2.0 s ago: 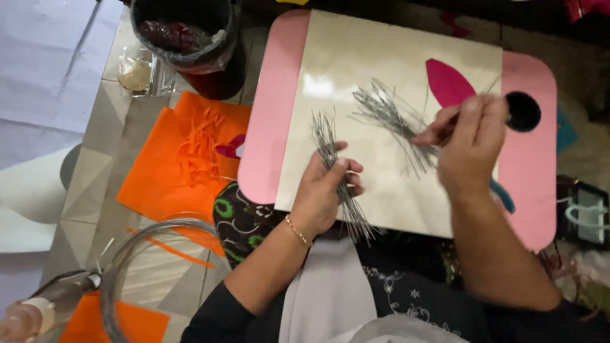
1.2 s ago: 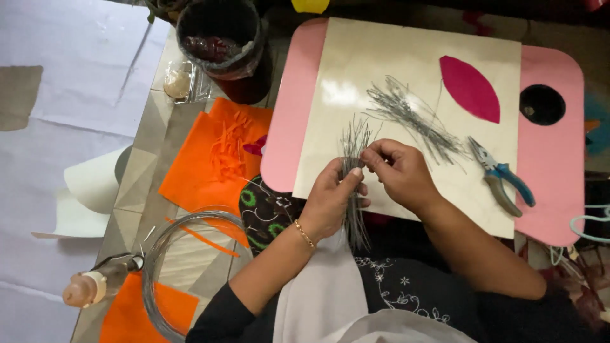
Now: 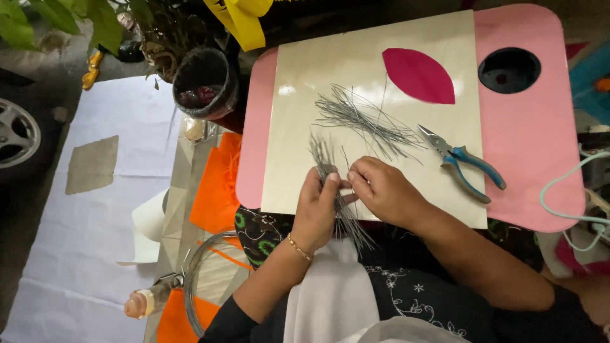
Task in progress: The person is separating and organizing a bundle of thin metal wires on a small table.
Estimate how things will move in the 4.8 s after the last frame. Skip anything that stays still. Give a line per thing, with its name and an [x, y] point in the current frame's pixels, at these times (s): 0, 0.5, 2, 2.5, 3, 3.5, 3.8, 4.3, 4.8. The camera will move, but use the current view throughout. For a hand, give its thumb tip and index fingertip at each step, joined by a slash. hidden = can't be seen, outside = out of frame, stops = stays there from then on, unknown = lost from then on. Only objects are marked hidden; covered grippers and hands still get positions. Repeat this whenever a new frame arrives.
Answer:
bundle of thin metal wires: [334, 189] [318, 181] [315, 173] [326, 178] [319, 177] [305, 177] [282, 179] [317, 178] [301, 177]
left hand: [334, 174]/[340, 172] [319, 167]/[323, 163] [314, 163]/[320, 160] [325, 168]/[334, 167] [321, 166]/[329, 167] [303, 163]/[308, 162] [279, 165]/[284, 163] [319, 169]/[324, 165] [297, 165]/[304, 163]
right hand: [351, 174]/[356, 182] [374, 105]/[378, 109] [356, 107]/[359, 114] [332, 153]/[337, 163] [326, 148]/[332, 161] [356, 112]/[351, 128] [379, 76]/[375, 85] [314, 158]/[318, 158] [345, 125]/[345, 141]

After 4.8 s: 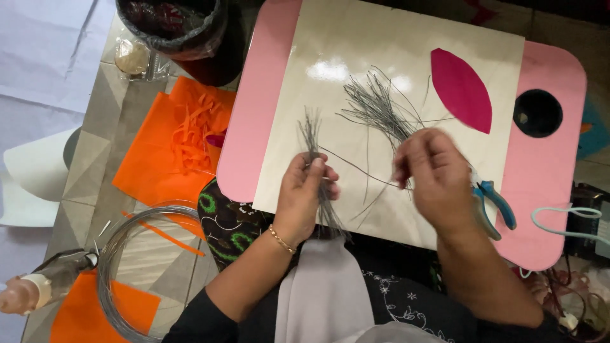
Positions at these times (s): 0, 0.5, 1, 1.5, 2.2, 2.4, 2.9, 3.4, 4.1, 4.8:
bundle of thin metal wires: [317, 175] [343, 184] [343, 184] [333, 189] [335, 185] [334, 189] [344, 190] [336, 190] [355, 214] [364, 262]
left hand: [317, 161]/[323, 159] [343, 176]/[348, 169] [345, 177]/[349, 174] [325, 160]/[338, 165] [336, 164]/[345, 160] [337, 170]/[342, 168] [347, 171]/[350, 169] [337, 176]/[346, 163] [360, 195]/[365, 196] [383, 261]/[376, 238]
right hand: [414, 139]/[404, 156] [360, 160]/[359, 154] [364, 160]/[362, 174] [388, 159]/[376, 171] [351, 184]/[353, 172] [361, 179]/[362, 180] [354, 184]/[355, 188] [438, 138]/[428, 148] [388, 184]/[381, 193] [402, 240]/[391, 251]

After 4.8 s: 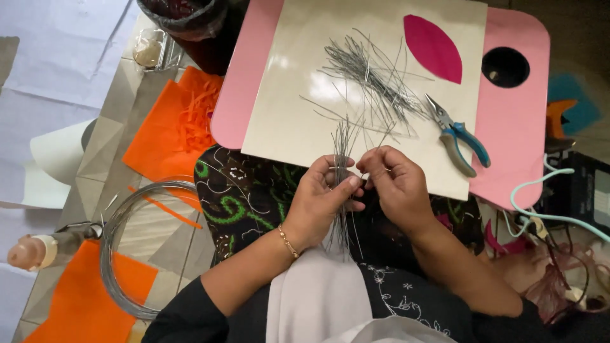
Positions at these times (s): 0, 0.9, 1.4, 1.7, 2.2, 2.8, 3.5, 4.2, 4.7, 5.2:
bundle of thin metal wires: [340, 185] [301, 177] [331, 174] [332, 157] [329, 129] [295, 128] [320, 157] [328, 168] [302, 157] [328, 172]
left hand: [357, 179]/[352, 165] [298, 158]/[302, 149] [334, 165]/[338, 162] [335, 141]/[339, 143] [335, 110]/[336, 113] [290, 107]/[301, 106] [322, 143]/[327, 146] [333, 150]/[336, 152] [300, 134]/[307, 134] [334, 151]/[334, 153]
right hand: [371, 152]/[363, 168] [421, 88]/[406, 95] [341, 147]/[340, 156] [371, 115]/[364, 130] [345, 118]/[340, 123] [378, 111]/[378, 110] [345, 130]/[341, 141] [350, 135]/[347, 144] [438, 88]/[432, 94] [333, 141]/[333, 146]

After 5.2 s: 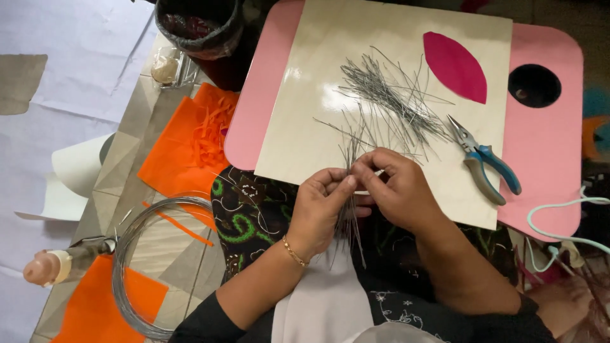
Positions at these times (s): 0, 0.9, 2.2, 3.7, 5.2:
bundle of thin metal wires: [348, 198] [346, 193] [340, 194] [334, 193] [323, 190]
left hand: [354, 177]/[354, 178] [351, 175]/[353, 172] [344, 174]/[352, 179] [338, 171]/[343, 175] [322, 172]/[328, 171]
right hand: [354, 167]/[353, 172] [364, 164]/[361, 160] [354, 164]/[352, 173] [358, 160]/[361, 174] [413, 138]/[406, 146]

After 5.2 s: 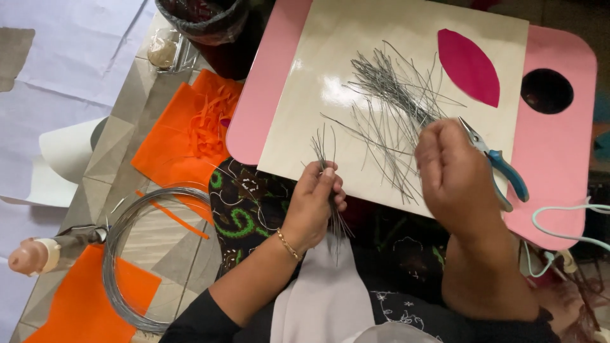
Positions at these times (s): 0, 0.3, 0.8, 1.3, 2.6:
bundle of thin metal wires: [329, 189] [329, 194] [334, 187] [335, 198] [318, 182]
left hand: [328, 170]/[334, 168] [331, 179]/[339, 175] [332, 168]/[335, 171] [338, 177]/[343, 175] [318, 166]/[322, 160]
right hand: [429, 140]/[421, 148] [390, 126]/[403, 109] [413, 151]/[406, 159] [362, 166]/[361, 176] [382, 112]/[401, 87]

